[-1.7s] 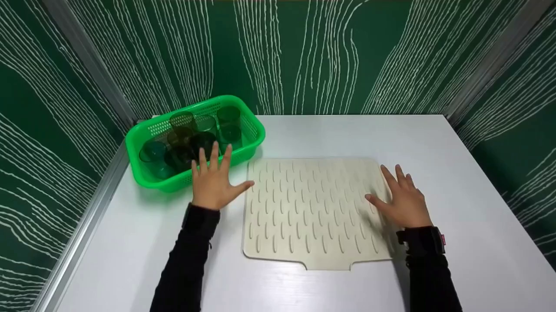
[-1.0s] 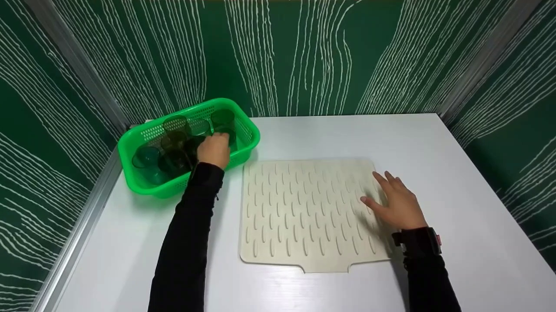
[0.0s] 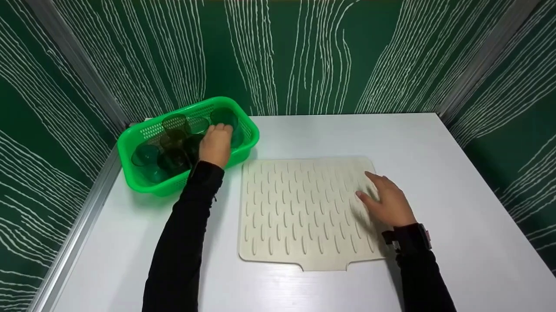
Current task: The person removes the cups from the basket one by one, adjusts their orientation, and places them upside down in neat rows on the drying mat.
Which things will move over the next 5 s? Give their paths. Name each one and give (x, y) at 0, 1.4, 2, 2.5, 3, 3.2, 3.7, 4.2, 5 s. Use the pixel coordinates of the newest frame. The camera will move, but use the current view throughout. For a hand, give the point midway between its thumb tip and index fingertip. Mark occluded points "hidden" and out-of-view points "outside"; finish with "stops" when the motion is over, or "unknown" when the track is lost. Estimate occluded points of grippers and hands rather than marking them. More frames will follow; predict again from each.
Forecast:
teal plastic cup: (230, 131) (297, 179) (293, 180) (284, 158) (265, 160) stops
left hand: (238, 133) (290, 183) (288, 186) (258, 177) (250, 186) (250, 186) (251, 185) (253, 173) (228, 149)
right hand: (373, 181) (319, 176) (314, 176) (299, 149) (275, 148) (270, 150) (267, 153) (268, 154) (321, 169)

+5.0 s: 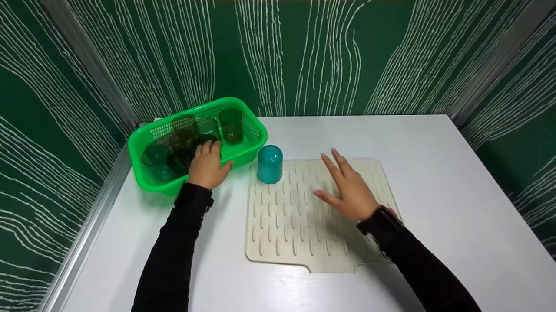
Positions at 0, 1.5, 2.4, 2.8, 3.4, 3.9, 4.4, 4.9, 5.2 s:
dark gray plastic cup: (206, 145) (212, 145) (254, 146) (278, 166) (297, 178) (304, 182) (306, 181) (326, 158) (328, 154)
left hand: (237, 150) (226, 144) (253, 148) (273, 167) (289, 179) (295, 184) (296, 184) (282, 176) (277, 176)
right hand: (330, 171) (367, 189) (367, 176) (349, 173) (321, 182) (327, 183) (330, 179) (344, 152) (342, 145)

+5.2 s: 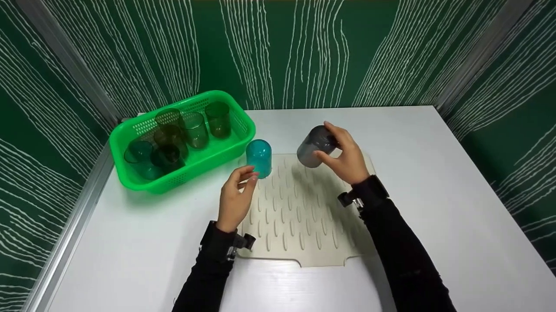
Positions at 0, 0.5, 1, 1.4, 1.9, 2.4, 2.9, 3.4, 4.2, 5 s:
dark gray plastic cup: (317, 146) (311, 157) stops
left hand: (266, 170) (262, 170) (264, 171) (266, 171) (266, 171) (264, 170) (262, 170) (226, 152) (190, 148) (188, 158)
right hand: (331, 137) (323, 145) (320, 147) (320, 146) (324, 142) (338, 155) (345, 164) stops

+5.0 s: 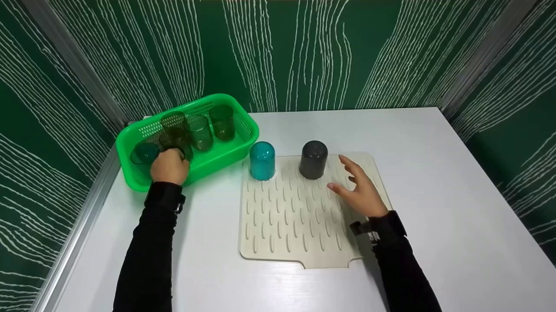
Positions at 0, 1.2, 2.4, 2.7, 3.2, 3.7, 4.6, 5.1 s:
dark gray plastic cup: (176, 154) (184, 144) (301, 179) (304, 180) (310, 179) (354, 157) (362, 157) (362, 160)
left hand: (193, 160) (201, 143) (291, 180) (294, 183) (297, 185) (279, 188) stops
right hand: (346, 169) (347, 168) (330, 177) (330, 178) (336, 174) (377, 150) stops

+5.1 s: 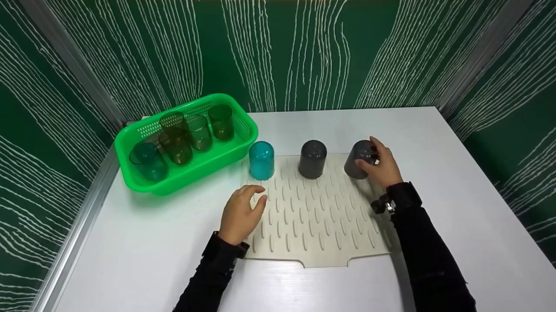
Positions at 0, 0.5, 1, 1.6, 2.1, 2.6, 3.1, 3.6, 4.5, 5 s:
teal plastic cup: (149, 162) (149, 162) (149, 162) (149, 162) (149, 162) (149, 162) (150, 160) (149, 160) (187, 138) (258, 166)
left hand: (277, 191) (277, 191) (275, 190) (244, 173) (204, 147) (168, 144) (167, 158) (165, 157) (204, 140) (259, 165)
right hand: (376, 147) (375, 147) (373, 148) (358, 165) (358, 165) (356, 168) (355, 169) (355, 169) (352, 168) (340, 173)

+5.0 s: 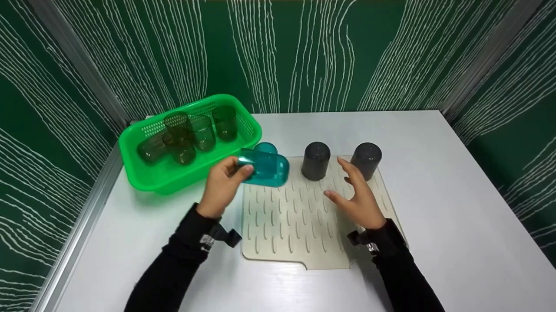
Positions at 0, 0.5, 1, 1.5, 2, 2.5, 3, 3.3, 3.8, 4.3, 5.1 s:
teal plastic cup: (263, 168) (295, 193) (299, 196) (298, 193) (298, 177) (277, 179) (266, 188) stops
left hand: (263, 166) (292, 189) (297, 189) (293, 189) (264, 175) (246, 173) (247, 173) (248, 173) (247, 173) (248, 172) (252, 176)
right hand: (344, 175) (328, 192) (322, 197) (322, 192) (319, 173) (290, 171) (274, 178) (272, 181) (272, 182) (295, 175) (338, 174)

